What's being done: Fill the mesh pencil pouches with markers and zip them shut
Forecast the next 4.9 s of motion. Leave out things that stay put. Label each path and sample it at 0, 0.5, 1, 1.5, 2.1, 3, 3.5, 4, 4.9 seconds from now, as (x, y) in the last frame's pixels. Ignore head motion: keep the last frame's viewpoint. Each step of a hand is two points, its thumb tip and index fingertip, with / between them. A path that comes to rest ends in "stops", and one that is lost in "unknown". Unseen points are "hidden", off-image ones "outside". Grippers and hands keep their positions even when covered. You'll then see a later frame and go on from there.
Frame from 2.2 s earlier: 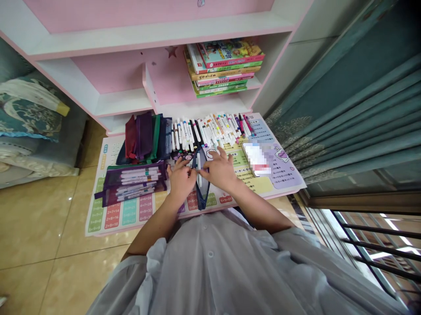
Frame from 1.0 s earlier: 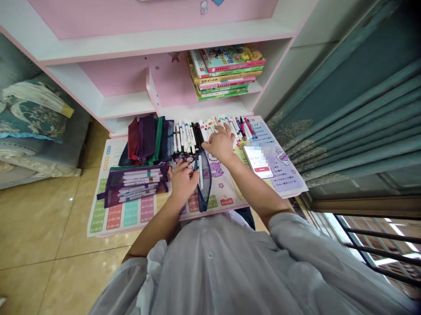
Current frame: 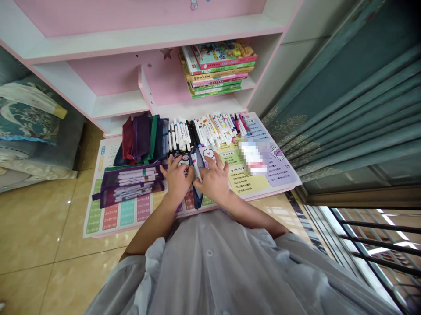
white marker with pink band: hidden hidden hidden hidden (190, 139) (196, 140) (195, 167) (195, 169) (195, 172)
right hand: (199, 178)/(198, 175) (196, 177)/(197, 176) (195, 139)/(196, 139) (190, 135)/(190, 134) (185, 134)/(193, 126) (197, 144)/(199, 146) (200, 172)/(202, 175) (195, 172)/(196, 172) (194, 136)/(195, 137)

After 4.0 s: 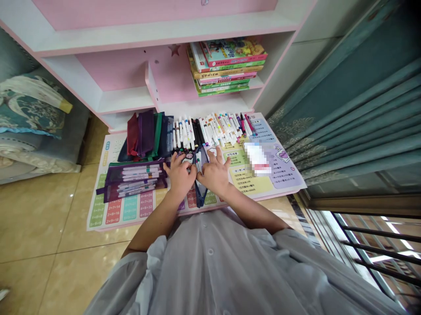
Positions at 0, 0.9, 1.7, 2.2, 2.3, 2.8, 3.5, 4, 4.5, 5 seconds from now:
white marker with green band: hidden hidden (192, 139) (203, 140) (204, 148) (202, 166) (201, 165) (201, 170) stops
right hand: (199, 170)/(200, 171) (198, 135)/(200, 135) (190, 134)/(196, 127) (202, 146)/(204, 148) (205, 155)/(207, 158) (205, 175)/(206, 177) (199, 173)/(202, 174) (202, 146)/(202, 149) (188, 134)/(194, 127) (189, 134)/(194, 129)

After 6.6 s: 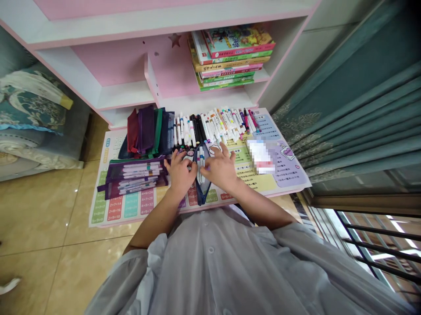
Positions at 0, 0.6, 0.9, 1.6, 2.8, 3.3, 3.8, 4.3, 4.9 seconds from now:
navy mesh pencil pouch: (203, 176) (204, 175) (204, 175) (203, 176) (203, 173) (193, 180) (205, 172) (204, 171) (208, 168)
white marker with light blue band: (192, 133) (192, 133) (188, 134) (206, 152) (203, 166) hidden hidden hidden hidden
left hand: (192, 163)/(192, 169) (192, 163)/(193, 168) (192, 163)/(193, 168) (192, 163)/(192, 169) (191, 163)/(193, 166) (195, 168)/(198, 171) (181, 174)/(184, 174) (183, 175)/(181, 175) (183, 178)/(182, 179)
right hand: (202, 166)/(204, 167) (185, 134)/(192, 125) (185, 134)/(192, 125) (207, 166)/(211, 170) (221, 159)/(209, 149) (207, 162)/(205, 166) (225, 166)/(224, 169) (223, 166)/(222, 165) (184, 174)/(185, 175)

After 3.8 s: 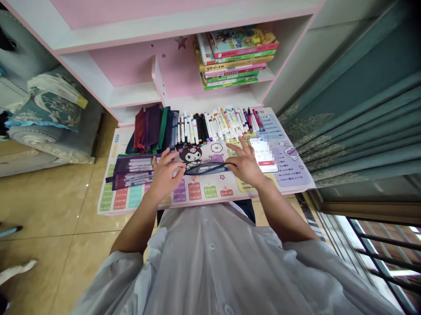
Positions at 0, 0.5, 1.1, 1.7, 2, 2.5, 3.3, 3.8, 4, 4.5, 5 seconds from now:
right hand: (226, 163)/(225, 166) (224, 163)/(223, 162) (185, 169)/(186, 170) (187, 171)/(188, 173) (187, 170)/(186, 174) (189, 168)/(186, 170) (190, 172)/(189, 172) (190, 172)/(192, 174) (191, 172)/(194, 174) (195, 171)/(198, 173) (199, 169)/(203, 172)

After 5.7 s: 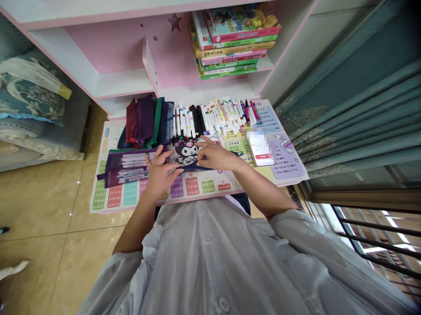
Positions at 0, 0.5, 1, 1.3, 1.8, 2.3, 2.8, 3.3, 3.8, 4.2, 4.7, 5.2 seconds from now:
right hand: (199, 164)/(202, 167) (200, 163)/(202, 167) (202, 162)/(205, 166) (204, 161)/(206, 164) (206, 160)/(209, 162) (209, 158)/(210, 161) (211, 157)/(213, 160) (212, 157)/(214, 160) (214, 157)/(216, 160) (215, 156)/(217, 160) (218, 155)/(220, 158) (221, 153)/(224, 156)

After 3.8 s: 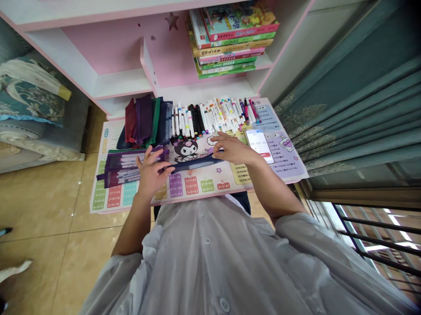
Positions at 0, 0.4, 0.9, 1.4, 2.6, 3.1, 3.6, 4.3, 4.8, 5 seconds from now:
navy mesh pencil pouch: (198, 162) (198, 162) (198, 161) (197, 161) (196, 161) (195, 164) (190, 167) (193, 164) (126, 134) (104, 131)
right hand: (213, 156)/(215, 159) (214, 156)/(216, 159) (217, 155)/(219, 158) (220, 152)/(223, 156) (227, 151)/(229, 153) (220, 160)/(220, 156) (215, 161)/(218, 159) (207, 152)/(211, 154) (194, 138)/(195, 138) (199, 140)/(199, 141)

